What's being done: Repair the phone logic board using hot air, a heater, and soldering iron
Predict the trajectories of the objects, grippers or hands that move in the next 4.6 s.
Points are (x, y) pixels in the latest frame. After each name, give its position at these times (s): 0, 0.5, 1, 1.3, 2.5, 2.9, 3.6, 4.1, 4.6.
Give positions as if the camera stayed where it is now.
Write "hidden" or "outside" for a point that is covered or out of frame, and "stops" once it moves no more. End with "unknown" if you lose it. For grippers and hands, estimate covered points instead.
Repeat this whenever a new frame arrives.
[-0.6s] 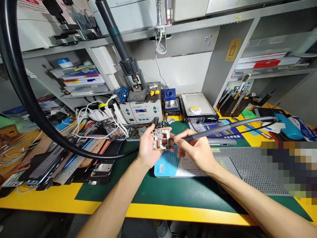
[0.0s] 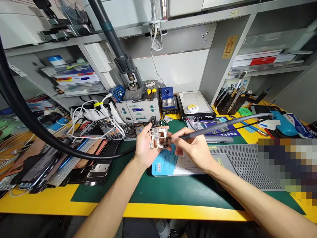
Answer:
gray soldering iron: (212, 128) (213, 128) (213, 129) (213, 128) (215, 132) (217, 132) stops

